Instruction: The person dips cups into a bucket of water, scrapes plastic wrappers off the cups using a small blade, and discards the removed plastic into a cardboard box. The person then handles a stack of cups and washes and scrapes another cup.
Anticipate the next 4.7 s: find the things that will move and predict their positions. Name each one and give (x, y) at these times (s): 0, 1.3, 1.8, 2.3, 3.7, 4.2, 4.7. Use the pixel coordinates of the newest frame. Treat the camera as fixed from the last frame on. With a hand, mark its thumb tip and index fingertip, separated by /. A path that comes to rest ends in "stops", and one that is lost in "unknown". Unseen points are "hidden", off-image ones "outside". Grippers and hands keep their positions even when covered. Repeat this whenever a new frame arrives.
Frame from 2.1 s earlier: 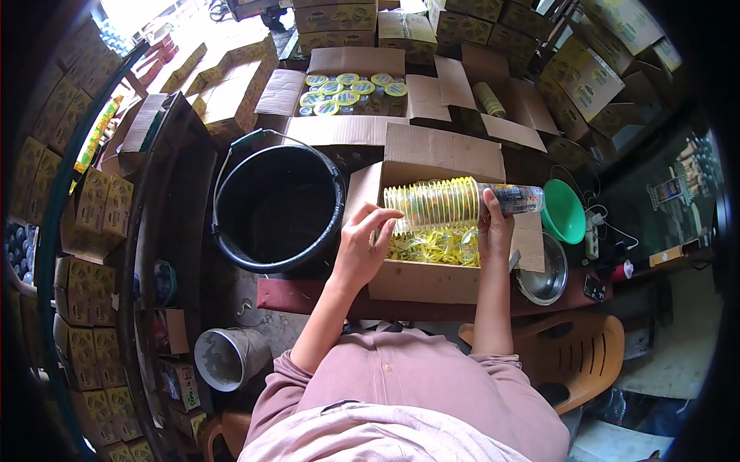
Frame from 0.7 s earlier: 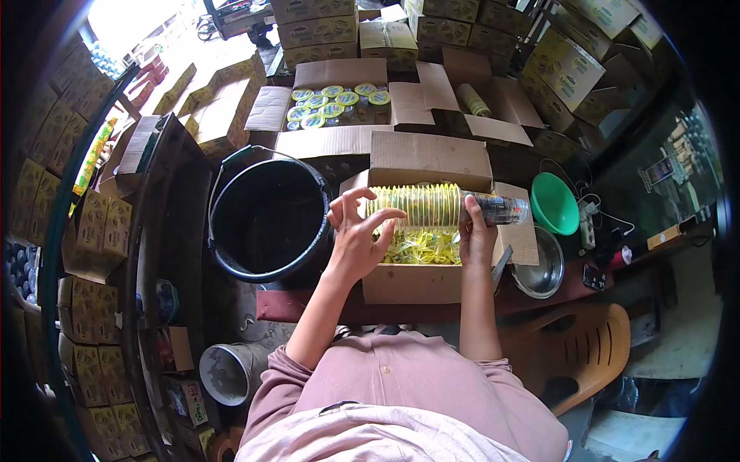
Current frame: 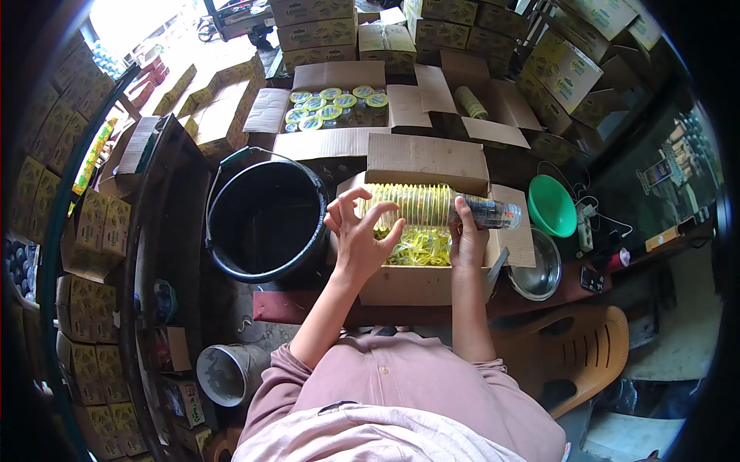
stack of yellow-rimmed plastic cups: (439, 209) (439, 207) (438, 207) (437, 209) (448, 127) stops
plastic cup with yellow lemon lid: (377, 104) (377, 104) (377, 104) (377, 104) (377, 104) (373, 105) (359, 178)
left hand: (399, 226)/(396, 216) (417, 222)/(415, 216) (416, 225)/(425, 219) (434, 227)/(427, 222) (256, 231)/(243, 229) (254, 233)/(242, 233) (335, 224)/(305, 195)
right hand: (460, 201)/(469, 200) (457, 198)/(468, 198) (454, 199)/(464, 199) (454, 200)/(465, 200) (400, 106)/(408, 88) (371, 111)/(379, 91) (356, 200)/(356, 152)

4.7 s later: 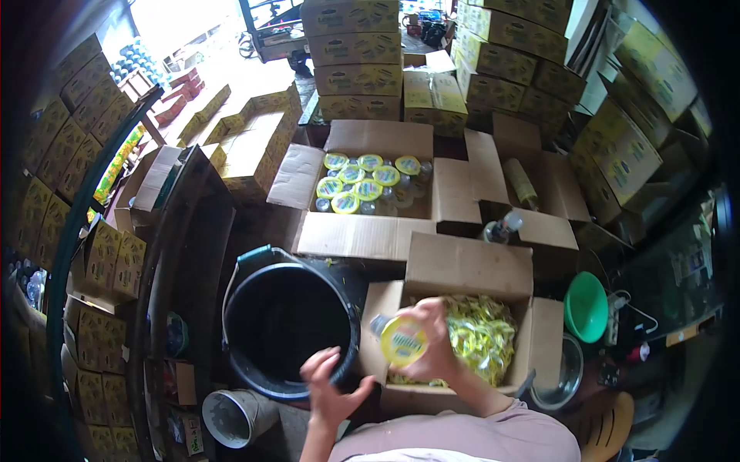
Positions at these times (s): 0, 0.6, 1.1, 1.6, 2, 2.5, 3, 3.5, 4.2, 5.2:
plastic cup with yellow lemon lid: (400, 338) (284, 378) (281, 350) (278, 349) (273, 345) (273, 351) (274, 350) (270, 348) (264, 339) (266, 341)
small metal blade: (526, 385) (526, 385) (525, 385) (525, 378) (381, 338) (280, 339) (285, 341) (292, 339) (292, 317) (271, 337)
left hand: (367, 377)/(337, 357) (315, 376)/(300, 364) (286, 346)/(279, 331) (299, 358)/(271, 334) (296, 355)/(261, 331) (292, 363)/(267, 332) (292, 365)/(268, 331) (290, 361)/(264, 331) (283, 348)/(248, 330) (284, 350)/(250, 331)
right hand: (394, 360)/(402, 315) (455, 366)/(455, 356) (524, 393)/(535, 396) (508, 394)/(521, 386) (368, 374)/(378, 349) (299, 360)/(265, 354) (306, 357)/(271, 356) (316, 356)/(284, 353) (306, 354)/(285, 336) (278, 369)/(264, 354)

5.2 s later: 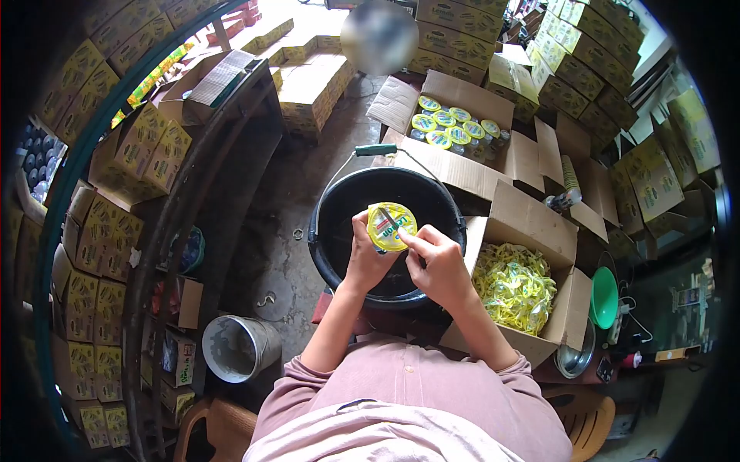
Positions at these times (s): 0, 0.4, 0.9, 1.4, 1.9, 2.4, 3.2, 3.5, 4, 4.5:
plastic cup with yellow lemon lid: (390, 229) (388, 228) (387, 227) (385, 227) (390, 230) (394, 231) (363, 235) (368, 247) (363, 231) (360, 242)
small metal blade: (395, 226) (394, 228) (398, 236) (433, 245) (404, 236) (400, 235) (447, 252) (448, 263) (441, 254) (448, 269)
left hand: (406, 243)/(376, 215) (406, 242)/(376, 214) (405, 241)/(373, 214) (403, 239)/(372, 213) (404, 243)/(375, 215) (408, 244)/(381, 214) (383, 241)/(386, 211) (381, 252)/(392, 229) (372, 240)/(377, 226) (376, 251)/(382, 238)
right hand: (413, 256)/(403, 236) (413, 259)/(403, 240) (421, 266)/(410, 247) (452, 267)/(443, 246) (429, 262)/(418, 243) (419, 260)/(411, 244) (461, 277)/(460, 253) (462, 287)/(461, 266) (432, 278)/(448, 263) (435, 290)/(452, 279)

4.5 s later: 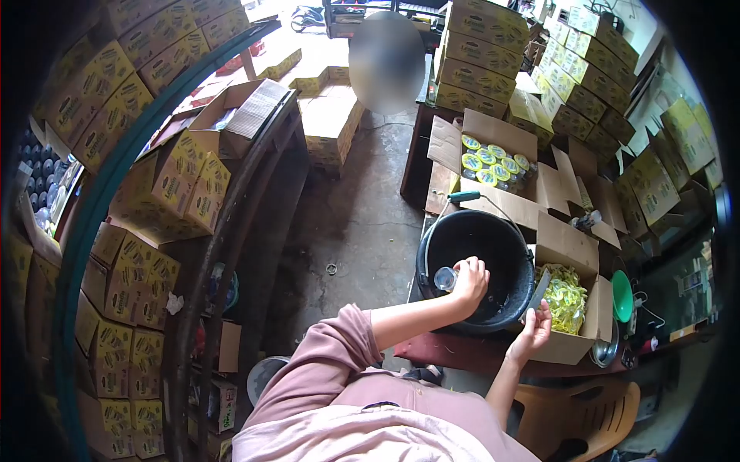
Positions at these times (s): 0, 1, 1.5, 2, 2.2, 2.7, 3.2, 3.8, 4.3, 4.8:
plastic cup with yellow lemon lid: (457, 278) (444, 279) (445, 283) (465, 279) (462, 296) (480, 284) (480, 287) (486, 262) (457, 257) (455, 256)
small metal blade: (539, 292) (531, 283) (533, 282) (542, 279) (537, 283) (544, 291) (542, 282) (541, 255) (557, 259) (475, 257)
left hand: (472, 285)/(476, 273) (450, 299)/(453, 287) (455, 300)/(460, 288) (476, 287)/(477, 267) (470, 310)/(466, 291) (492, 293)/(481, 274) (489, 293)/(478, 279) (503, 271)/(494, 248) (474, 254)/(459, 244) (475, 256)/(455, 245)
right hand: (532, 309)/(542, 299) (525, 300)/(536, 289) (526, 300)/(537, 290) (534, 300)/(546, 286) (531, 304)/(540, 288) (535, 308)/(540, 295) (536, 300)/(541, 285) (538, 267)/(545, 256) (552, 271)/(562, 256) (481, 278)/(473, 257)

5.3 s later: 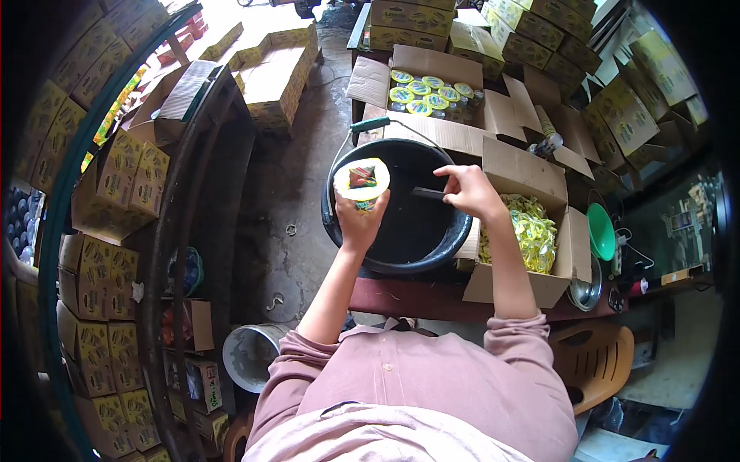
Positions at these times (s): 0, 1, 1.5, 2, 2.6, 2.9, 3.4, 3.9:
plastic cup with yellow lemon lid: (362, 189) (391, 192) (392, 193) (398, 201) (411, 211) (412, 204) (418, 197) (413, 224)
small metal blade: (430, 194) (415, 182) (408, 186) (413, 188) (436, 167) (443, 159) (445, 163) (438, 174)
left hand: (386, 193)/(363, 178) (404, 202)/(382, 181) (407, 205)/(385, 185) (413, 213)/(398, 191) (414, 215)/(419, 197) (403, 213)/(421, 189) (428, 222)/(424, 195) (407, 234)/(436, 236)
right hand: (448, 199)/(437, 177) (439, 190)/(431, 181) (433, 195)/(422, 182) (430, 192)/(412, 169) (433, 188)/(421, 159) (437, 181)/(428, 151) (438, 183)/(429, 153) (434, 199)/(425, 176)

